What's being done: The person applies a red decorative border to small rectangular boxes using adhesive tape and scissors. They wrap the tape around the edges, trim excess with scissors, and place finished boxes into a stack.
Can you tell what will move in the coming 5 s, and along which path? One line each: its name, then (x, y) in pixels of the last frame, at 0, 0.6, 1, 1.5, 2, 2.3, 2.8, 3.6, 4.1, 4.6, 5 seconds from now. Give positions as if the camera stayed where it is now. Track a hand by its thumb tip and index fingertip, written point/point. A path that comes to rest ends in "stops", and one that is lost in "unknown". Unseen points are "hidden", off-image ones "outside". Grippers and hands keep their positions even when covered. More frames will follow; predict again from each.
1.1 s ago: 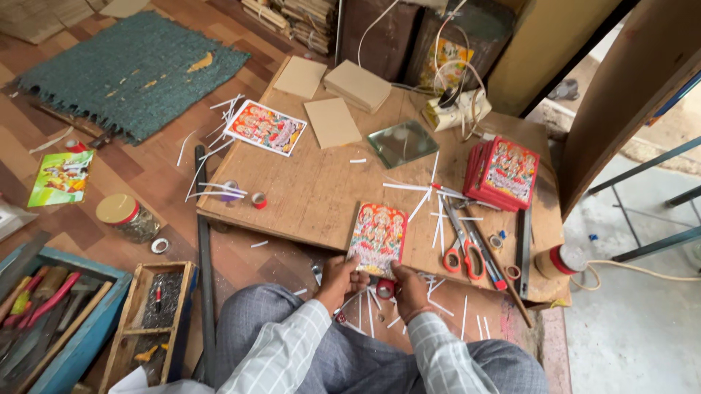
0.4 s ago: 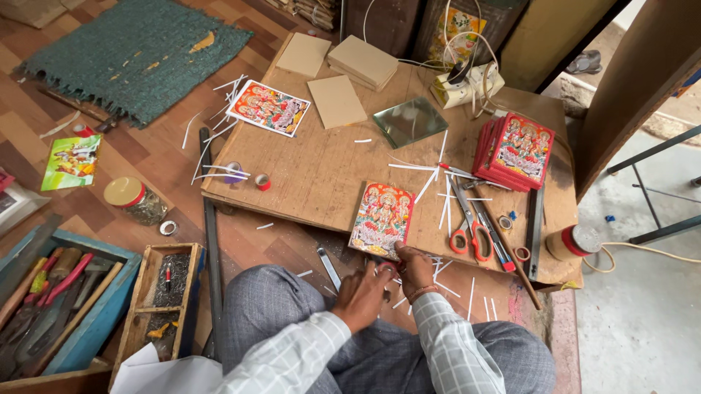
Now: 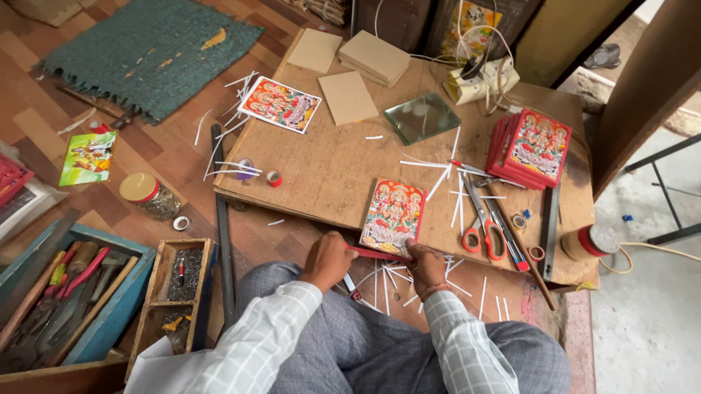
deity picture box with partial red border: (393, 218) (396, 217) (395, 218) (395, 219) (395, 219) (394, 219) (398, 220) (410, 208) (411, 217) (409, 217) (401, 210)
left hand: (354, 252)/(342, 250) (363, 253)/(357, 246) (366, 246)/(359, 244) (365, 243)/(359, 243) (366, 244)/(360, 245) (368, 247)/(364, 249) (372, 251)/(371, 253) (372, 221)/(361, 203) (395, 201)/(393, 205) (393, 196)/(390, 203) (392, 190)/(391, 199)
right hand: (407, 232)/(404, 237) (410, 259)/(417, 244) (409, 254)/(413, 250) (410, 255)/(413, 252) (414, 255)/(417, 250) (418, 245)/(421, 243) (382, 234)/(382, 238) (443, 217)/(440, 215) (431, 226)/(435, 218) (441, 207)/(441, 213) (419, 214)/(417, 202)

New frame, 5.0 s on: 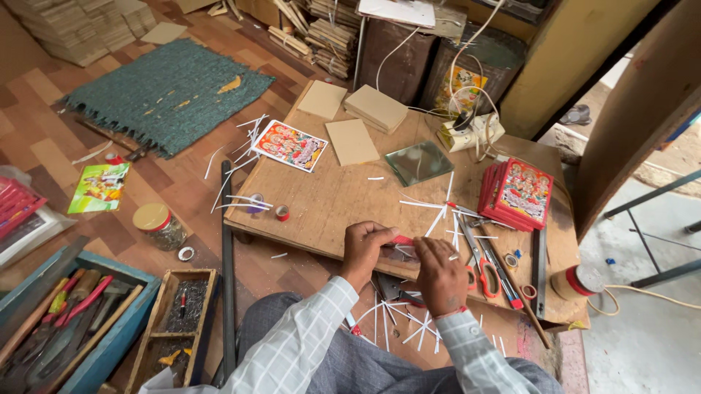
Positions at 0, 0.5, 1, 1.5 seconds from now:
left hand: (392, 228)/(390, 236) (405, 242)/(413, 236) (392, 235)/(387, 229) (424, 313)/(427, 293)
right hand: (418, 251)/(416, 239) (423, 249)/(419, 239) (433, 252)/(431, 244) (436, 261)/(429, 262)

